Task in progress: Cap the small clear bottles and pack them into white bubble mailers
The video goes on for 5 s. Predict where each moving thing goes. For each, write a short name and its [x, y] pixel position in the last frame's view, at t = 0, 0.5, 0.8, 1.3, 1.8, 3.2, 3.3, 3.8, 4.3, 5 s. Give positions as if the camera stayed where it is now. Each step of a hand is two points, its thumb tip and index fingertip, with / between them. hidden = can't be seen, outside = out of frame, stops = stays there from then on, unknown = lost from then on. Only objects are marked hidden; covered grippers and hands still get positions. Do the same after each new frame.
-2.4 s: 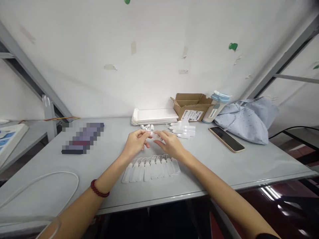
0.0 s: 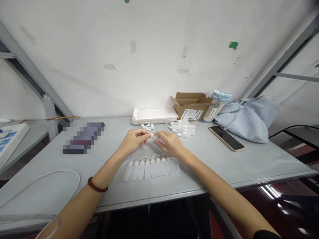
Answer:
left hand: [152, 134]/[152, 137] [154, 136]/[154, 138] [154, 134]/[148, 144] [156, 136]/[154, 137] [152, 131]/[151, 141] [153, 132]/[154, 136] [149, 128]/[151, 132] [151, 130]/[150, 136] [151, 131]/[152, 129] [153, 132]/[151, 138]
right hand: [155, 141]/[155, 136] [156, 139]/[154, 136] [156, 138]/[153, 137] [157, 137]/[155, 134] [157, 137]/[154, 134] [157, 134]/[156, 134] [158, 133]/[158, 131] [156, 136]/[157, 132] [155, 138]/[155, 133] [155, 139]/[154, 134]

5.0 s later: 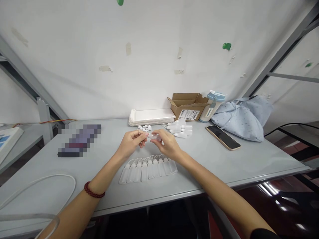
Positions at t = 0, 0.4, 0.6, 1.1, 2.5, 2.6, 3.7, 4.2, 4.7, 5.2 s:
small clear bottle: [154, 137] [155, 138] [155, 139] [159, 139] [176, 122] [178, 122] [173, 125] [173, 125] hidden hidden
small clear bottle: [173, 166] [173, 166] [173, 166] [173, 166] [173, 166] [173, 166] [173, 166] [178, 161] [163, 138] [156, 140]
small white cap: [149, 135] [150, 137] [151, 138] [152, 135] [170, 120] [170, 120] [169, 124] [169, 124] hidden hidden
small white cap: hidden hidden hidden hidden hidden hidden hidden [141, 136] [145, 137] [152, 139]
left hand: [150, 134]/[148, 140] [150, 136]/[150, 140] [151, 136]/[152, 140] [153, 137]/[152, 141] [139, 135]/[143, 130] [143, 137]/[148, 131] [141, 138]/[147, 137] [140, 137]/[144, 136] [149, 139]/[144, 137] [154, 138]/[157, 140]
right hand: [152, 140]/[151, 135] [153, 140]/[152, 138] [154, 138]/[153, 140] [155, 131]/[157, 139] [178, 124]/[176, 121] [182, 123]/[178, 119] [174, 163]/[182, 163] [174, 163]/[184, 161] [159, 141]/[162, 140] [155, 143]/[157, 142]

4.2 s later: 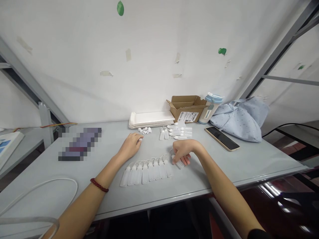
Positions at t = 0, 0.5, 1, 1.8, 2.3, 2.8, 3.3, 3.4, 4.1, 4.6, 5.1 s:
small clear bottle: [178, 163] [163, 140] [156, 142] [155, 141] [155, 142] [155, 139] [155, 139] [155, 139] [154, 142] stops
small white cap: [141, 138] [146, 140] [153, 141] [150, 140] [151, 142] [150, 139] [150, 139] [151, 138] [150, 141] stops
left hand: [140, 140]/[144, 139] [149, 141]/[144, 139] [154, 141]/[157, 142] [151, 140]/[151, 142] [151, 142]/[152, 144] [150, 135]/[152, 142] [152, 139]/[153, 141] [151, 136]/[152, 143] [151, 137]/[148, 146] [151, 140]/[151, 142] [151, 142]/[151, 147]
right hand: [174, 164]/[184, 163] [159, 143]/[162, 143] [155, 146]/[157, 144] [154, 145]/[154, 140] [155, 143]/[152, 141] [155, 137]/[153, 142] [155, 135]/[158, 145] [156, 135]/[159, 144] [154, 138]/[157, 146] stops

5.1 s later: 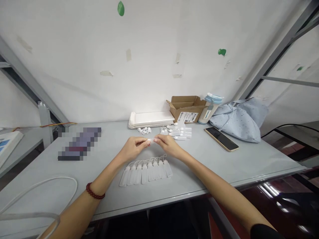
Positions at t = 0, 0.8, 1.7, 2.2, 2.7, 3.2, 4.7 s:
small clear bottle: [154, 141] [156, 142] [177, 124] [173, 127] [173, 127] hidden hidden
small clear bottle: [168, 169] [168, 169] [168, 169] [168, 169] [172, 169] [164, 148] [157, 141]
small white cap: [150, 141] [152, 144] [163, 132] [169, 127] [169, 127] hidden hidden
small white cap: hidden hidden hidden hidden [138, 139] [140, 140] [149, 140]
left hand: [151, 142]/[150, 148] [154, 143]/[151, 152] [142, 139]/[148, 135] [141, 139]/[148, 135] [139, 139]/[141, 139] [140, 142]/[141, 140] [151, 142]/[150, 139]
right hand: [154, 139]/[156, 145] [156, 134]/[160, 144] [176, 121]/[174, 123] [171, 168]/[166, 168] [169, 170]/[169, 173] [160, 150]/[161, 152] [158, 143]/[157, 141]

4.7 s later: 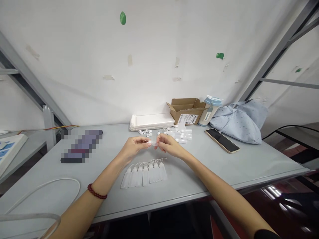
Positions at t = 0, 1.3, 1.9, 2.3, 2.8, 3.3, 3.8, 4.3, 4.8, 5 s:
small clear bottle: [158, 143] [155, 143] [156, 142] [155, 143] [155, 142] [157, 140] [156, 141] [159, 139] [174, 125] [175, 128]
small white cap: [150, 142] [150, 143] [149, 142] [151, 143] [152, 142] [153, 141] [152, 141] [155, 141] [169, 123] hidden
left hand: [152, 144]/[151, 141] [153, 140]/[150, 149] [151, 139]/[151, 148] [152, 141]/[152, 148] [152, 140]/[153, 148] [154, 141]/[153, 149] [153, 140]/[153, 148] [153, 141]/[154, 143] [145, 141]/[152, 136] [144, 141]/[152, 137]
right hand: [159, 145]/[158, 143] [158, 141]/[159, 141] [154, 145]/[156, 140] [155, 141]/[157, 145] [156, 141]/[157, 142] [157, 137]/[158, 139] [156, 141]/[155, 141] [159, 136]/[167, 142] [174, 126]/[172, 124] [175, 129]/[172, 125]

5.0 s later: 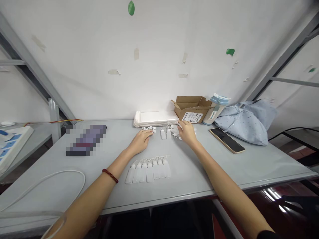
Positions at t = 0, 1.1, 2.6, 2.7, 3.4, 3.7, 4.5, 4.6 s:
small clear bottle: [167, 169] [170, 168] [159, 141] [158, 142] [158, 141] stops
small white cap: hidden [148, 137] [153, 138] stops
left hand: [148, 137]/[155, 134] [149, 138]/[150, 136] [155, 138]/[154, 140] [155, 136]/[154, 140] [156, 138]/[152, 139] stops
right hand: [179, 127]/[176, 122] [170, 171]/[178, 170] [160, 145]/[159, 141] [160, 145]/[158, 142] [160, 142]/[157, 141] [161, 138]/[157, 141] stops

